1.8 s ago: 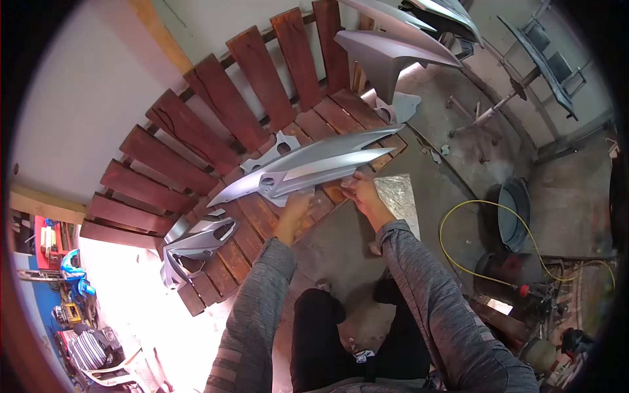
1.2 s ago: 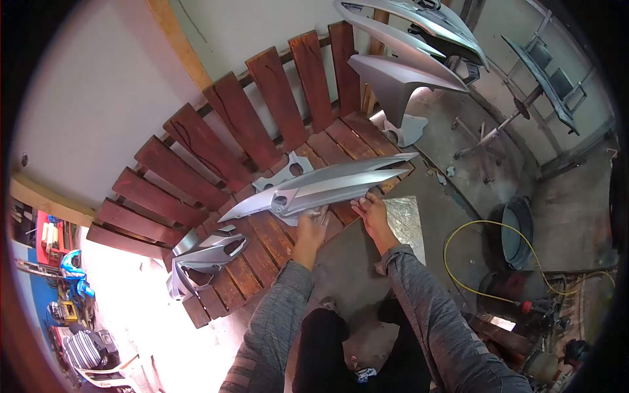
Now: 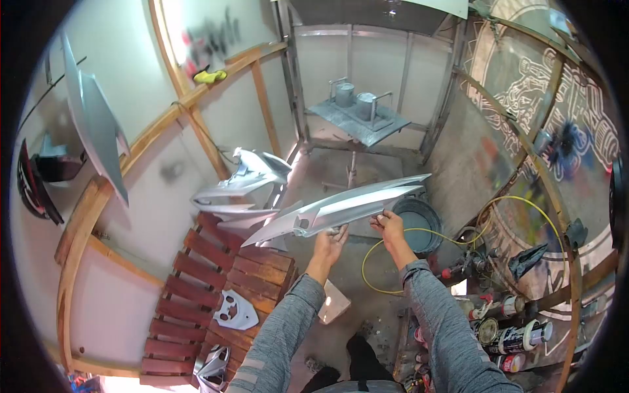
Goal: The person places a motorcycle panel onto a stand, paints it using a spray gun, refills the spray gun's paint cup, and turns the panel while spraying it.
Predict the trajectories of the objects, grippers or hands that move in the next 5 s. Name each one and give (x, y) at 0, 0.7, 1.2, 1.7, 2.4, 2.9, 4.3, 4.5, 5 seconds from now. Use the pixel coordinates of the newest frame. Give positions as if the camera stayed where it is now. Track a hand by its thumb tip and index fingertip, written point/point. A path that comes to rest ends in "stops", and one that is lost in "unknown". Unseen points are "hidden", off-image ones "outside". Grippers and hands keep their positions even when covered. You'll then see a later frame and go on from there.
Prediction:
long silver motorcycle panel: (336, 209) (396, 121) (381, 95) (364, 80) (361, 85) stops
left hand: (335, 232)/(336, 221) (396, 137)/(397, 133) (368, 97)/(369, 102) (347, 75)/(351, 79) (343, 82)/(347, 86) (344, 90)/(346, 92) (475, 222)/(475, 224) (471, 234)/(471, 236) (455, 246)/(456, 248)
right hand: (379, 215)/(376, 211) (438, 142)/(435, 138) (405, 115)/(403, 113) (368, 94)/(368, 92) (362, 99)/(364, 98) (364, 104)/(367, 102) (471, 239)/(474, 240) (464, 261)/(466, 263) (460, 266)/(464, 268)

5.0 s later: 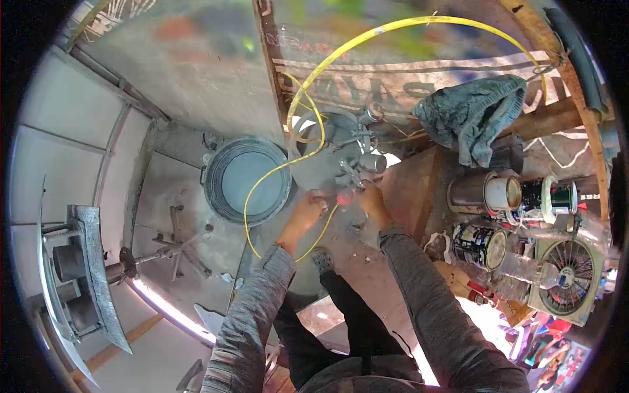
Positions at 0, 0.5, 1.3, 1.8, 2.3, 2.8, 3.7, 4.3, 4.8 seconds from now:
gray rotating paint stand: (94, 277) (94, 277) (94, 277) (101, 278) (101, 278) (107, 285) (106, 287) (105, 283) (108, 289)
spray gun with metal cup: (358, 174) (256, 271) hidden hidden hidden hidden hidden hidden hidden
yellow air hose: (258, 184) (244, 200) (194, 305) (180, 313) (173, 314) (170, 312) (171, 322) (174, 308) (169, 309)
left hand: (326, 203)/(327, 195) (299, 224)/(297, 213) (77, 322)/(79, 306) (129, 320)/(120, 313) (134, 323)/(121, 310) (144, 323)/(124, 311) (140, 331)/(130, 322) (146, 339)/(130, 329) (146, 338)/(132, 328)
right hand: (356, 190)/(360, 181) (305, 233)/(309, 229) (88, 319)/(83, 308) (63, 326)/(55, 307) unknown

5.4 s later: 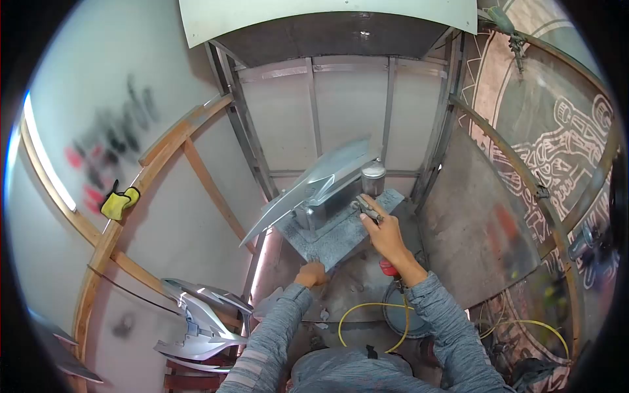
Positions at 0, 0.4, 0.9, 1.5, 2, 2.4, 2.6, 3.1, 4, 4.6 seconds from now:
gray rotating paint stand: (334, 226) (332, 227) (336, 222) (347, 215) (338, 223) (338, 221) (337, 222) (325, 222) (338, 223) (334, 224)
spray gun with metal cup: (370, 198) (349, 206) (407, 173) (315, 197) (427, 198) (447, 173) (430, 163) (328, 136) (438, 180) (383, 201)
yellow air hose: (364, 305) (366, 305) (364, 296) (364, 294) (370, 287) (376, 295) (384, 284) (375, 286) (378, 292) (365, 312)
left hand: (327, 281)/(318, 265) (315, 282)/(307, 265) (298, 272)/(291, 255) (291, 270)/(284, 251) (285, 264)/(277, 253) (280, 262)/(272, 237) (280, 262)/(271, 236) (283, 264)/(273, 239) (285, 269)/(276, 243) (307, 287)/(296, 260)
right hand: (364, 218)/(364, 198) (348, 225)/(346, 205) (398, 179)/(400, 171) (318, 220)/(316, 199) (416, 207)/(422, 196) (438, 180)/(442, 173) (425, 171)/(425, 163) (326, 152)/(321, 155) (430, 188)/(433, 179) (377, 220)/(377, 202)

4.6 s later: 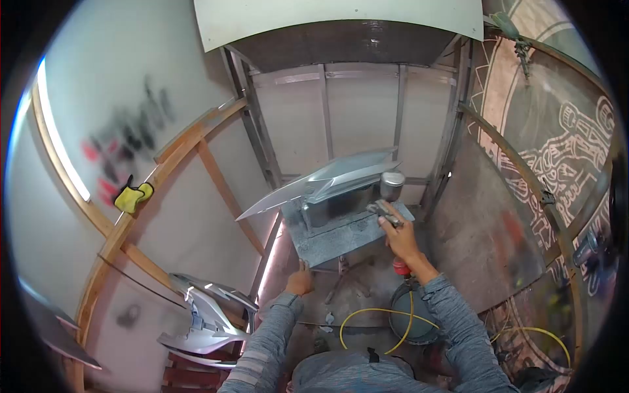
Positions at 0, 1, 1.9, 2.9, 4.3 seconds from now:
spray gun with metal cup: (387, 202) (312, 229) (360, 176) (396, 202) (421, 229)
yellow air hose: (367, 309) (355, 332) (356, 325) (357, 309) (358, 290)
left hand: (313, 287)/(304, 260) (330, 293)/(325, 271) (334, 298)/(329, 272) (297, 276)/(291, 258) (342, 285)/(341, 265)
right hand: (382, 220)/(382, 204) (314, 251)/(310, 233) (353, 190)/(354, 175) (387, 217)/(389, 200) (410, 241)/(418, 227)

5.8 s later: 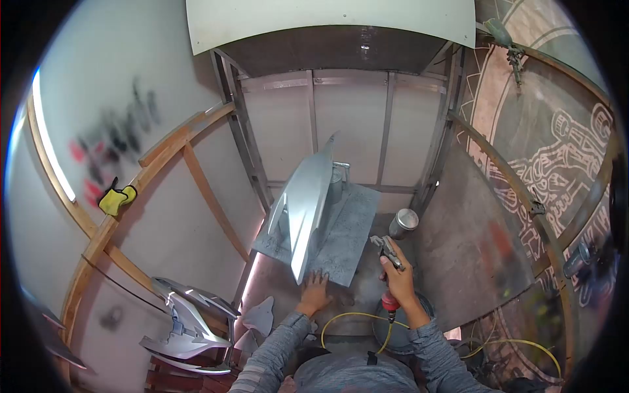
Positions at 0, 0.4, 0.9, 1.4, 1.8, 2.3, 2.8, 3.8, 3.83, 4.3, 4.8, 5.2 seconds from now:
gray rotating paint stand: (329, 236) (326, 238) (318, 237) (307, 238) (308, 234) (312, 234) (317, 234) (324, 233) stops
spray gun with metal cup: (393, 243) (382, 240) (355, 237) (276, 197) (295, 162) (327, 204) (361, 221) (383, 241) (382, 242) (386, 245) stops
yellow air hose: (348, 314) (340, 311) (321, 305) (287, 292) (284, 292) (289, 293) (321, 300) (344, 302) (344, 303) (347, 303) stops
left hand: (332, 297)/(327, 272) (319, 294)/(304, 271) (296, 288)/(282, 263) (282, 280)/(275, 257) (280, 279)/(275, 256) (276, 274)/(270, 252) (280, 275)/(272, 253) (295, 284)/(282, 257) (295, 285)/(281, 258) (297, 286)/(281, 260) (293, 284)/(280, 258) (289, 283)/(276, 257)
right hand: (383, 258)/(389, 240) (373, 256)/(378, 238) (345, 251)/(350, 234) (269, 216)/(272, 201) (283, 176)/(288, 166) (316, 213)/(326, 200) (350, 233)/(359, 219) (372, 252)/(378, 239) (372, 252)/(378, 239) (376, 255)/(382, 243) stops

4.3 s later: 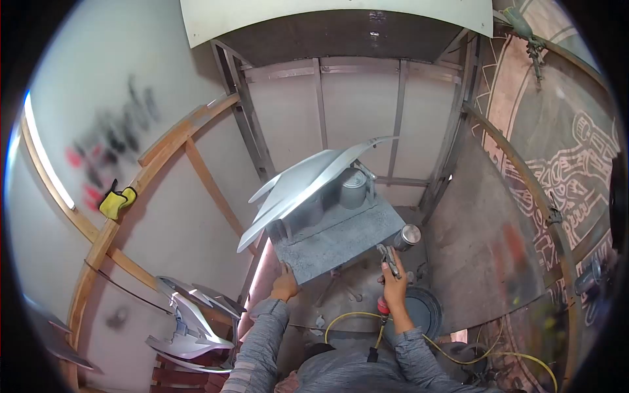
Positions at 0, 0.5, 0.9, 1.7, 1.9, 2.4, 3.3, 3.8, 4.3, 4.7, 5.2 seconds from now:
gray rotating paint stand: (332, 236) (333, 234) (333, 233) (326, 236) (315, 240) (318, 234) (312, 235) (325, 233) (323, 233) (327, 229) (323, 235)
spray gun with metal cup: (395, 253) (395, 254) (399, 253) (337, 210) (277, 179) (273, 130) (250, 146) (311, 128) (313, 132) (219, 194) (316, 136)
yellow air hose: (351, 313) (354, 314) (355, 313) (326, 310) (307, 302) (309, 286) (320, 287) (331, 296) (332, 303) (315, 310) (326, 310)
left hand: (301, 289)/(285, 262) (298, 286)/(284, 259) (293, 284)/(281, 257) (286, 280)/(277, 257) (282, 277)/(276, 256) (283, 278)/(274, 252) (280, 274)/(272, 250) (282, 276)/(272, 254) (282, 286)/(276, 265) stops
right hand: (384, 264)/(391, 250) (385, 265)/(393, 251) (388, 264)/(395, 250) (331, 229)/(335, 209) (273, 199)/(273, 179) (268, 138)/(274, 143) (247, 162)/(255, 166) (305, 139)/(310, 145) (309, 145)/(318, 147) (220, 208)/(223, 208) (310, 148)/(316, 153)

